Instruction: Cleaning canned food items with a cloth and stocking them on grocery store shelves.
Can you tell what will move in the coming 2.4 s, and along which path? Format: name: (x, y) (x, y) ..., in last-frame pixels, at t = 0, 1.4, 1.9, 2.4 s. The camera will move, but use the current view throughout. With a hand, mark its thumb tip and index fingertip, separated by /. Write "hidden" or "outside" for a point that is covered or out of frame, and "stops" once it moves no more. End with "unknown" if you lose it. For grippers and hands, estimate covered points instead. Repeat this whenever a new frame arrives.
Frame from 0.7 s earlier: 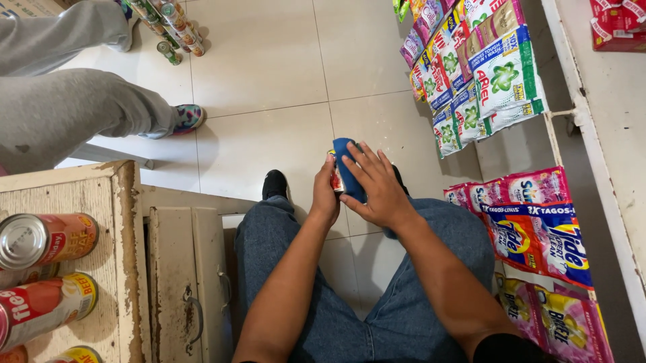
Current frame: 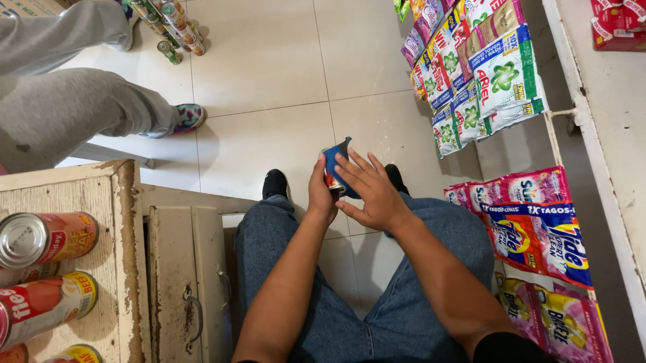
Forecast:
blue cleaning cloth: (339, 164) (344, 165) (343, 153) (353, 158)
left hand: (319, 156)/(341, 154) (322, 157)/(342, 158) (331, 160)/(341, 160) (345, 164)/(350, 156)
right hand: (336, 205)/(336, 166) (339, 197)/(340, 166) (338, 198)/(340, 166) (339, 195)/(347, 155)

